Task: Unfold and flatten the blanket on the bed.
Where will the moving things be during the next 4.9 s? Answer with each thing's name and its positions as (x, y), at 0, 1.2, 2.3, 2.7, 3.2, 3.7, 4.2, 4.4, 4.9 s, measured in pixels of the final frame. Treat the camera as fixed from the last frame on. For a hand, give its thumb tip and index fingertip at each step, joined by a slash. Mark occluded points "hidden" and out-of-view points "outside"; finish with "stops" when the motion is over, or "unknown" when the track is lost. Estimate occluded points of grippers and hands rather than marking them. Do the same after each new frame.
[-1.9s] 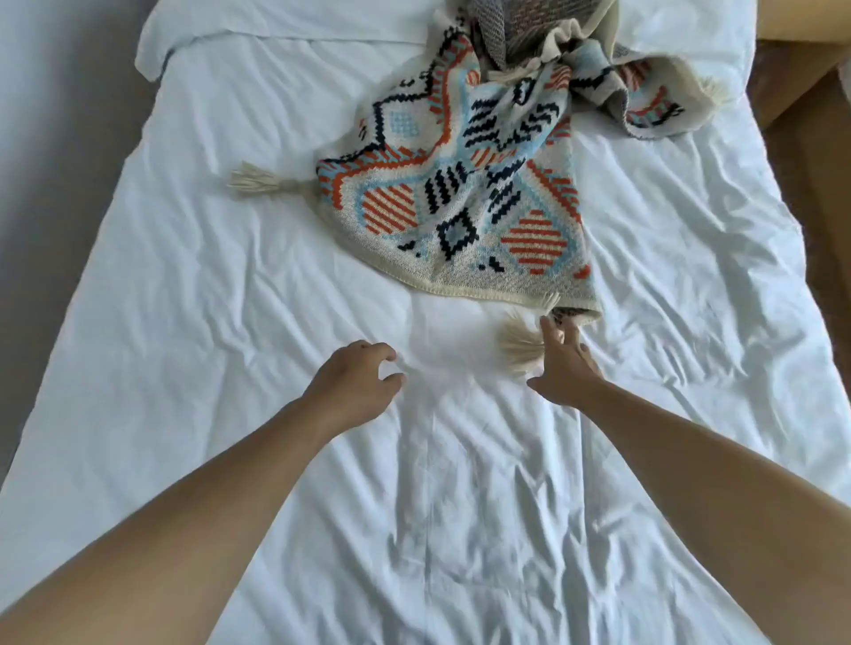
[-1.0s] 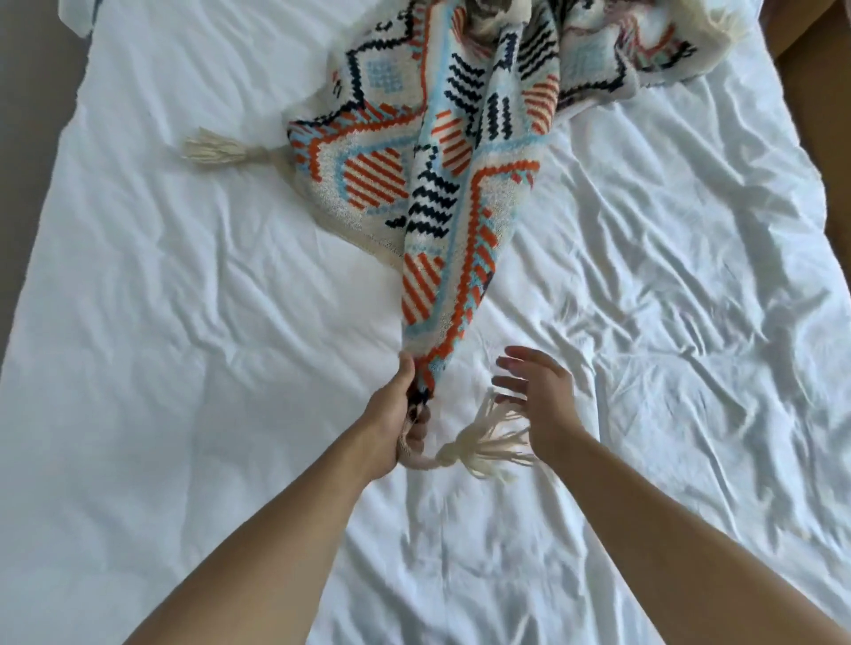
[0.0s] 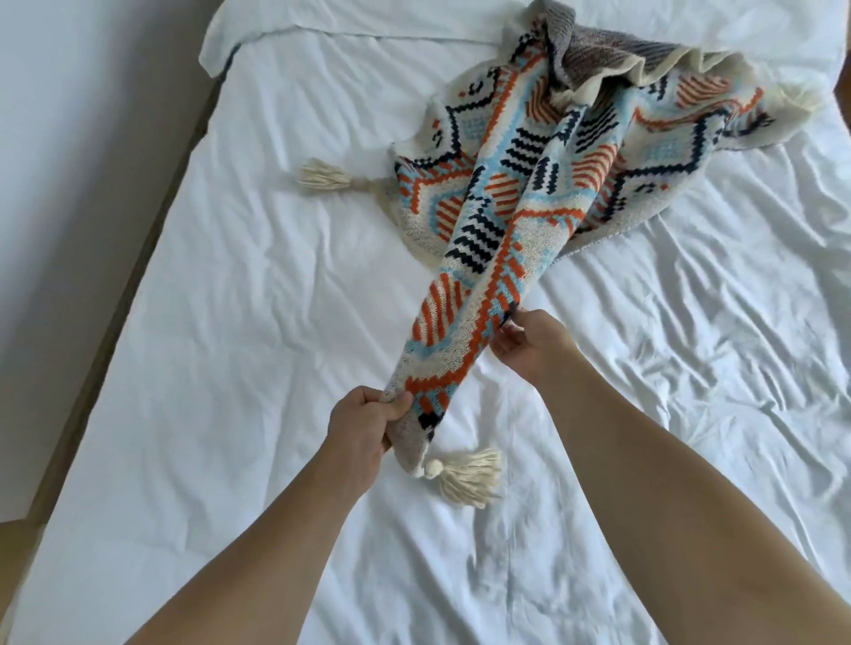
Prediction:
patterned knit blanket with tassels: (539, 173) (480, 256) (397, 399) (427, 389) (516, 389) (551, 389) (482, 377) (495, 374) (490, 372)
left hand: (412, 401)/(391, 404) (277, 204)/(253, 214) (180, 531)/(120, 507) (449, 480)/(449, 453) (602, 485)/(581, 470) (598, 457)/(574, 405) (582, 416)/(587, 362) (610, 410)/(602, 360) (543, 387)/(527, 350)
right hand: (508, 311)/(502, 310) (538, 383)/(536, 390) (416, 635)/outside (615, 477)/(609, 477) (716, 474)/(694, 478) (689, 500)/(712, 473) outside (751, 318)/(759, 293) (605, 367)/(612, 329)

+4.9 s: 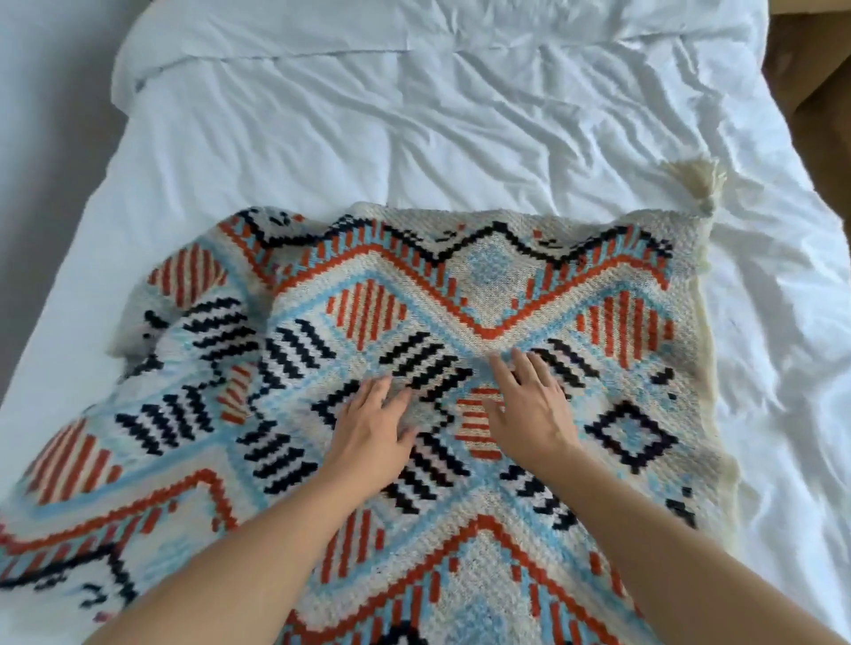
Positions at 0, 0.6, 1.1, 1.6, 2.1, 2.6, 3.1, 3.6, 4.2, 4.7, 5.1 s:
patterned knit blanket with tassels: (359, 406) (333, 386) (284, 359) (230, 362) (230, 351) (246, 344) (201, 378) (173, 417) (207, 446) (313, 429) (377, 443)
left hand: (418, 418)/(408, 377) (151, 309)/(130, 328) (83, 271)/(76, 282) (95, 345)/(92, 355) (129, 355)/(110, 363) (138, 356)/(119, 365) (24, 422)/(22, 443) outside outside (280, 595)/(297, 530) outside/(587, 620)
right hand: (487, 391)/(497, 346) (202, 299)/(231, 260) (161, 266)/(192, 229) (125, 197)/(155, 229) (105, 221)/(112, 213) (148, 220)/(157, 190) (115, 444)/(131, 429) (93, 601)/(93, 584) outside outside/(430, 613) outside

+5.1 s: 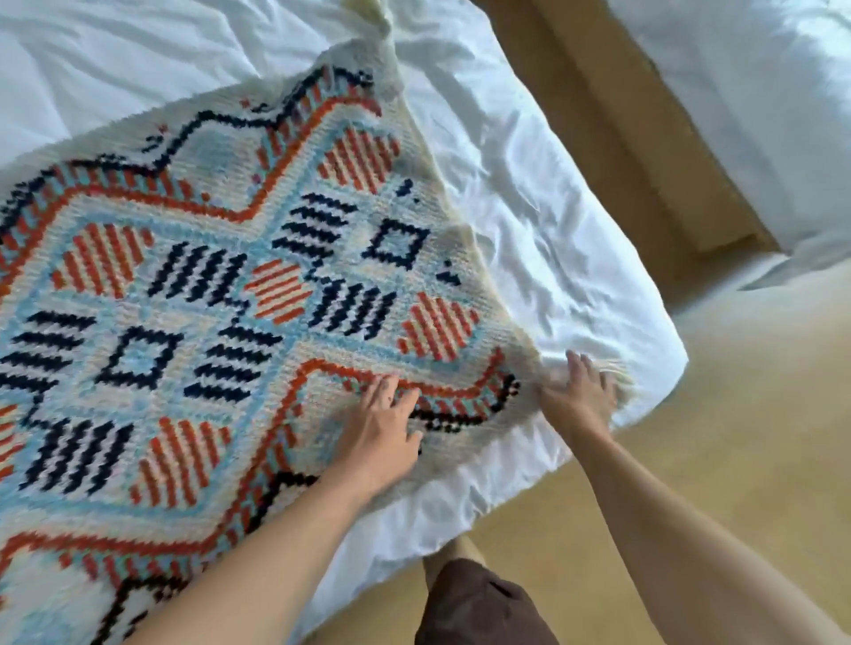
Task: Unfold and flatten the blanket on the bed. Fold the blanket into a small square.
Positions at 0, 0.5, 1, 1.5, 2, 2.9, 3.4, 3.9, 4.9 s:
patterned knit blanket with tassels: (173, 346) (218, 338) (122, 367) outside outside (109, 390) (313, 301) (320, 293) (337, 313)
left hand: (419, 424)/(415, 377) (443, 413)/(435, 383) (196, 517)/(178, 490) outside outside outside/(23, 475) (502, 364)/(479, 335) (350, 437)/(342, 430) (288, 561)/(221, 530)
right hand: (539, 384)/(563, 358) (593, 423)/(596, 423) (241, 499)/(236, 454) outside outside outside (354, 36)/(359, 68) (494, 365)/(513, 357) (576, 426)/(569, 412)

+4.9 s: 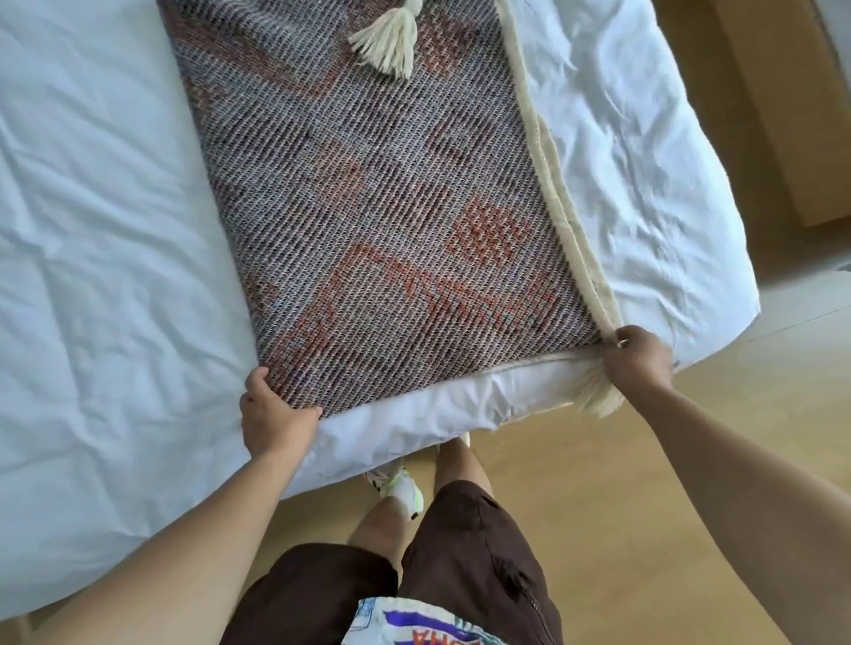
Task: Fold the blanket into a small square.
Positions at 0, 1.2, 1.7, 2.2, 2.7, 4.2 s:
patterned knit blanket with tassels: (392, 186) (393, 182) (378, 154) (383, 153) (385, 171) (381, 111)
left hand: (317, 408)/(264, 370) (396, 125)/(373, 91) (417, 120)/(387, 87) (399, 216)/(375, 192) (299, 384)/(274, 397) outside
right hand: (615, 346)/(610, 336) (444, 24)/(441, 4) outside (515, 180)/(537, 153) (590, 338)/(604, 353) outside

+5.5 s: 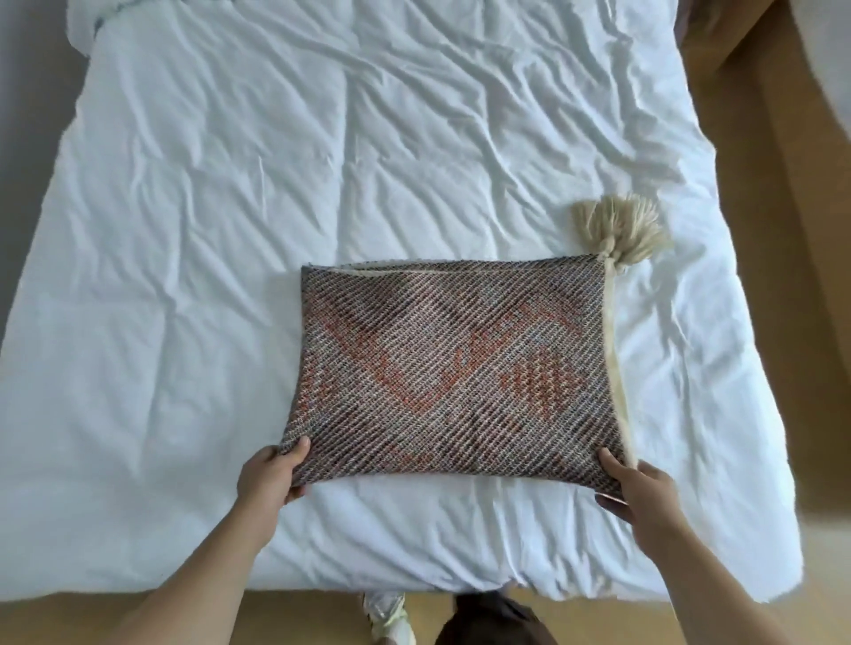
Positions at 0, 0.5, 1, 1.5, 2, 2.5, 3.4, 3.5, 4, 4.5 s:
patterned knit blanket with tassels: (459, 372) (448, 428) (469, 407) (548, 399) (548, 391) (550, 406) (451, 423) (443, 418) (449, 408) (453, 416)
left hand: (309, 441)/(303, 460) (325, 481)/(322, 471) (393, 516)/(391, 492) (626, 534)/(639, 504) (533, 361)/(535, 313) (558, 339)/(549, 303) (362, 389)/(311, 358) (400, 393)/(375, 344) (433, 400)/(420, 351) (434, 434)/(408, 387)
right hand: (599, 460)/(606, 473) (416, 457)/(451, 432) (335, 363)/(346, 351) (597, 339)/(608, 344) (558, 446)/(589, 429) (583, 496)/(566, 509) (548, 392)/(584, 387) (494, 387)/(525, 362) (462, 392)/(480, 355) (474, 439)/(498, 400)

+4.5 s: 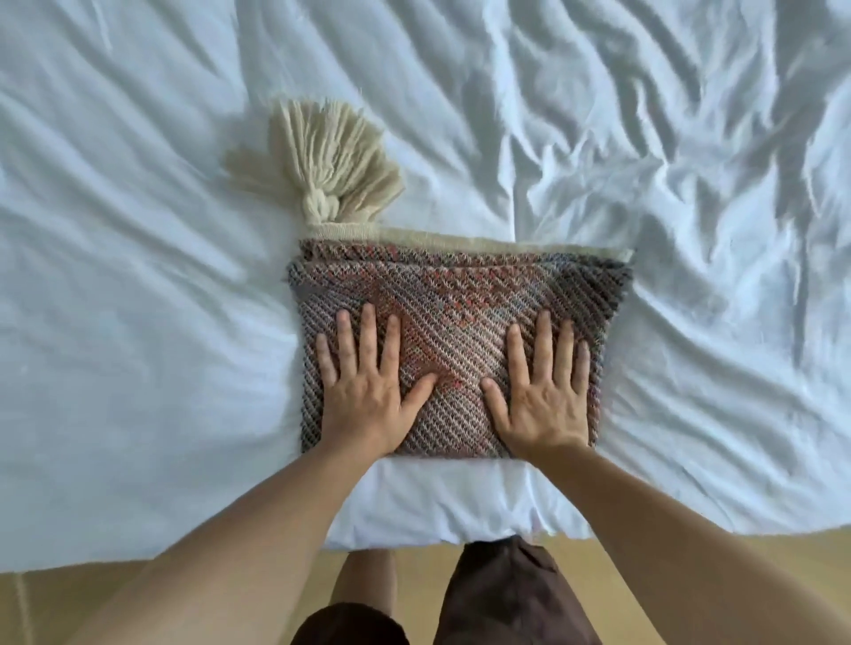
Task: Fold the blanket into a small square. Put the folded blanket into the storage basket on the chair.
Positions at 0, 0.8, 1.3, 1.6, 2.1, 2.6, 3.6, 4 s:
patterned knit blanket with tassels: (456, 348) (471, 383) hidden hidden hidden hidden hidden hidden
left hand: (431, 375)/(390, 313) (388, 366)/(362, 337) unknown
right hand: (487, 375)/(519, 321) (599, 356)/(591, 358) unknown

